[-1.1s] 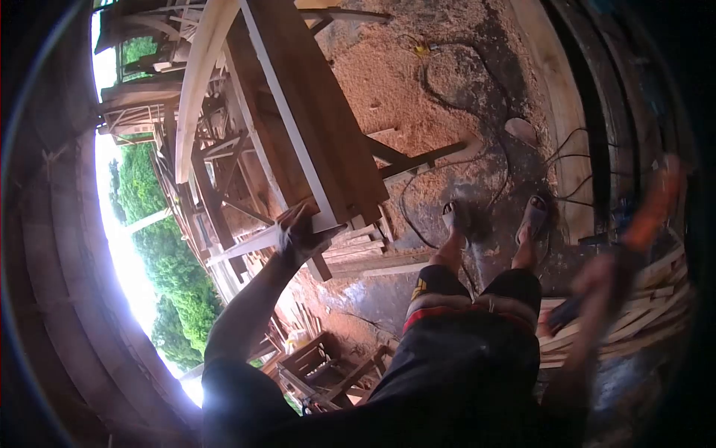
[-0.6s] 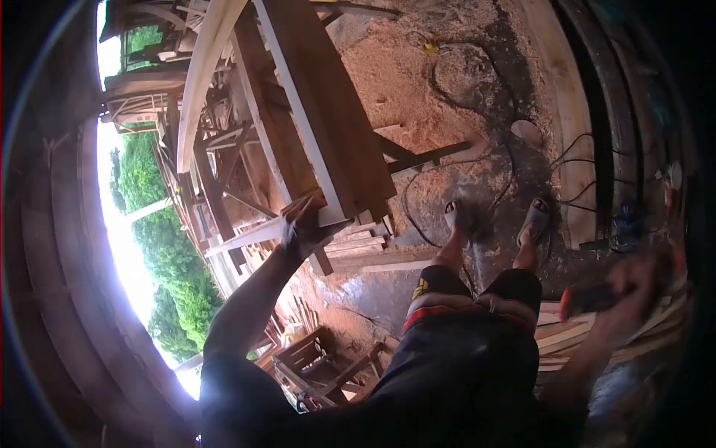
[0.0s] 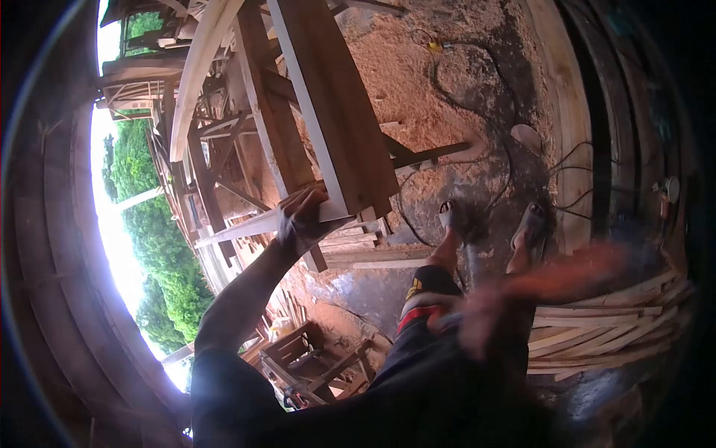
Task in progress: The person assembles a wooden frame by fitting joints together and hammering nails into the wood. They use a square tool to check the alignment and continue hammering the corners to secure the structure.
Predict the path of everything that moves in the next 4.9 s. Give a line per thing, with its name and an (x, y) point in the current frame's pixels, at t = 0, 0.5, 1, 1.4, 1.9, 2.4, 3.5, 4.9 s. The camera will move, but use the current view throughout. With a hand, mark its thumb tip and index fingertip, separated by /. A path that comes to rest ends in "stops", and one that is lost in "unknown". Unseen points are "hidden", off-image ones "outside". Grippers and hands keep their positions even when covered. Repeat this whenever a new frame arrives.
claw hammer with orange and black handle: (548, 282) (506, 264) (468, 268) (558, 257) (434, 383) (422, 304) (319, 295) (360, 310)
left hand: (349, 220)/(327, 204) (349, 219)/(328, 203) (345, 222)/(326, 198) (311, 227)/(294, 202) (251, 233)/(240, 218) (256, 235)/(246, 221) (305, 107)/(314, 56) (293, 113)/(312, 56)
right hand: (484, 285)/(487, 281) (486, 287)/(485, 292) (460, 286)/(462, 291) (545, 279)/(548, 284) (423, 393)/(427, 389) (404, 321)/(412, 317) (298, 296)/(299, 296) (337, 311)/(341, 314)

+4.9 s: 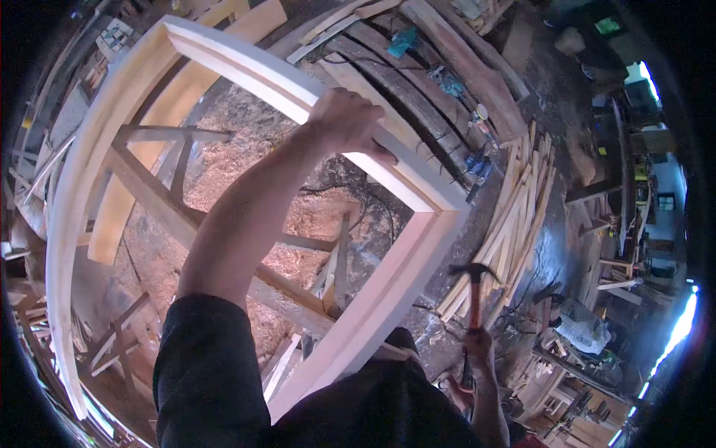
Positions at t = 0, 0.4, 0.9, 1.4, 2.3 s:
claw hammer with orange and black handle: (474, 311) (462, 319) (474, 271) (457, 253) (495, 254)
left hand: (388, 166)/(368, 119) (402, 170)/(390, 115) (463, 237)/(451, 212) (500, 264)/(495, 222) (463, 238)/(465, 227)
right hand: (463, 337)/(466, 336) (459, 344)/(463, 340) (470, 279)/(469, 273) (451, 259)/(450, 254) (533, 263)/(534, 265)

